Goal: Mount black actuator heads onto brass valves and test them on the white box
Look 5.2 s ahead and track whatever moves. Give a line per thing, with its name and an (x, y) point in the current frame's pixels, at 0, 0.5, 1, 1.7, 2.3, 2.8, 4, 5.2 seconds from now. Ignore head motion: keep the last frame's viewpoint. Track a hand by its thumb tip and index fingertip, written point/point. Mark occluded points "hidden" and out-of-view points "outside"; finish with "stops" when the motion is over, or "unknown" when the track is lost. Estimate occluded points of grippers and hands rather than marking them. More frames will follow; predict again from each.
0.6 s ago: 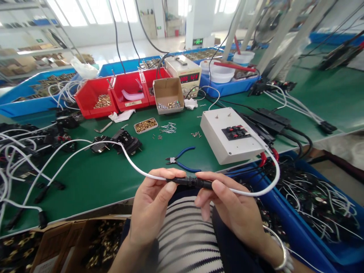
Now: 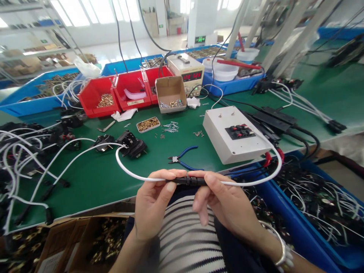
black actuator head with white cable: (133, 144) (132, 147) (119, 172) (110, 156) (118, 155) (130, 154) (171, 182) (181, 202)
white test lead with black connector: (201, 181) (217, 173) (226, 167) (229, 179) (219, 195) (217, 192) hidden hidden
black actuator head with white cable: (105, 143) (105, 143) (104, 148) (99, 151) (86, 149) stops
left hand: (172, 182)/(173, 176) (120, 150)/(121, 146) (104, 162)/(103, 164) (77, 150)/(74, 151) (117, 154)/(112, 157) (134, 159)/(122, 151) (177, 205)/(156, 169) (183, 217)/(170, 198)
right hand: (208, 174)/(186, 175) (219, 165)/(206, 160) (226, 161)/(216, 157) (231, 162)/(216, 172) (221, 176)/(207, 198) unknown

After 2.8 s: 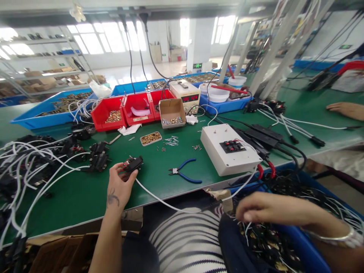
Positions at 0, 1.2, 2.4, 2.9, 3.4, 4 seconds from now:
black actuator head with white cable: (133, 165) (172, 188) (181, 203) (178, 204) (179, 204) (177, 214)
left hand: (137, 169)/(126, 162) (178, 208)/(160, 176) (182, 219)/(172, 200) (184, 234)/(164, 188) (179, 237)/(162, 186) (164, 205)/(167, 212)

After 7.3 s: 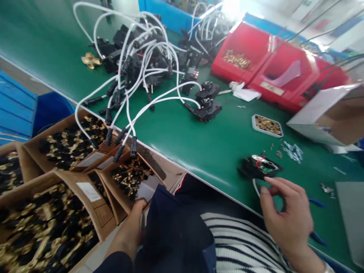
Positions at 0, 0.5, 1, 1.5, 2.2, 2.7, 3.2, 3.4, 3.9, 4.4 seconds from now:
blue-handled cutting pliers: (316, 216) (316, 216) (316, 216) (316, 216) (316, 216) (308, 211) outside hidden hidden hidden
brass valve with black collar: hidden hidden hidden (285, 217) outside outside hidden outside outside outside
right hand: (262, 186)/(264, 178) (265, 187)/(262, 179) (268, 187)/(264, 179) (339, 249)/(273, 191) unknown

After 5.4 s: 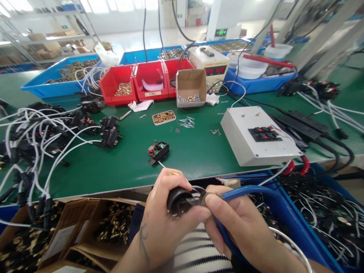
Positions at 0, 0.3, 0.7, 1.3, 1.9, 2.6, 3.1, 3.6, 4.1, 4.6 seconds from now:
blue-handled cutting pliers: (219, 200) (217, 199) (215, 198) (213, 195) (215, 191) (237, 187) (236, 191) (223, 197) (220, 197) (210, 162)
brass valve with black collar: (180, 202) (179, 201) (179, 202) (178, 200) (188, 201) (185, 176) (181, 179) (184, 190) (180, 194) (185, 182)
left hand: (211, 201)/(190, 190) (204, 196)/(190, 195) (204, 200)/(190, 195) (203, 197)/(190, 194) (221, 222)/(199, 183) (194, 183)/(188, 159) (195, 194)/(184, 160) (201, 198)/(190, 179) (200, 198)/(192, 186) (197, 191)/(188, 163)
right hand: (203, 190)/(213, 228) (202, 188)/(214, 230) (197, 188)/(204, 223) (199, 184)/(208, 224) (197, 179)/(196, 205) (227, 177)/(210, 173) (219, 179)/(214, 203) (206, 186)/(213, 218) (203, 189)/(208, 218) (192, 162)/(201, 174)

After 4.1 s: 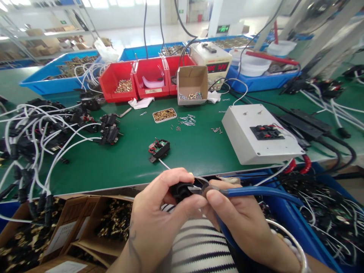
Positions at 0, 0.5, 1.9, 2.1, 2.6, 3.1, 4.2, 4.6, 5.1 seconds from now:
black actuator head with white cable: (159, 149) (159, 149) (163, 146) (157, 142) (172, 152) (180, 159) (206, 162) (205, 167) (172, 152)
blue-handled cutting pliers: (223, 194) (211, 160) (209, 156) stops
brass valve with black collar: (182, 191) (187, 180) (202, 178) (200, 178) (188, 184) (192, 188) (220, 195) (224, 198) (182, 161)
left hand: (201, 195)/(194, 184) (198, 188)/(190, 160) (173, 149)/(161, 139) (164, 143)/(158, 134) (152, 146)/(165, 132) (168, 166)/(169, 135) (219, 199)/(194, 150) (227, 200)/(201, 157) (183, 166)/(168, 147)
right hand: (206, 186)/(210, 216) (193, 160)/(202, 172) (209, 193)/(200, 167) (205, 191)/(196, 169) (191, 193)/(181, 168) (198, 194)/(183, 163) (252, 143)/(207, 137) (254, 130)/(211, 148) (203, 114)/(202, 108)

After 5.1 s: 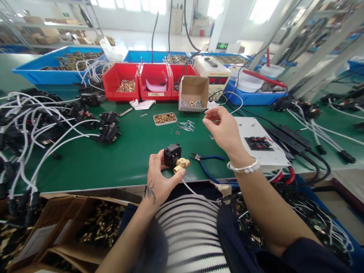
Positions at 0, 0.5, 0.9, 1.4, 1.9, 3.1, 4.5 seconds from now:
black actuator head with white cable: (172, 155) (171, 154) (169, 156) (210, 171) (204, 167) (189, 170) (181, 160)
blue-handled cutting pliers: (207, 162) (207, 162) (207, 162) hidden hidden hidden (241, 141)
brass valve with black collar: (181, 165) (179, 163) (178, 169) (219, 207) (219, 199) (202, 195) (188, 172)
small silver metal pin: hidden hidden (190, 129) hidden hidden (195, 178) hidden
left hand: (182, 169)/(168, 150) (180, 169)/(168, 150) (181, 174)/(165, 150) (219, 208)/(192, 162) (219, 200)/(194, 158) (201, 197)/(186, 159) (189, 176)/(178, 153)

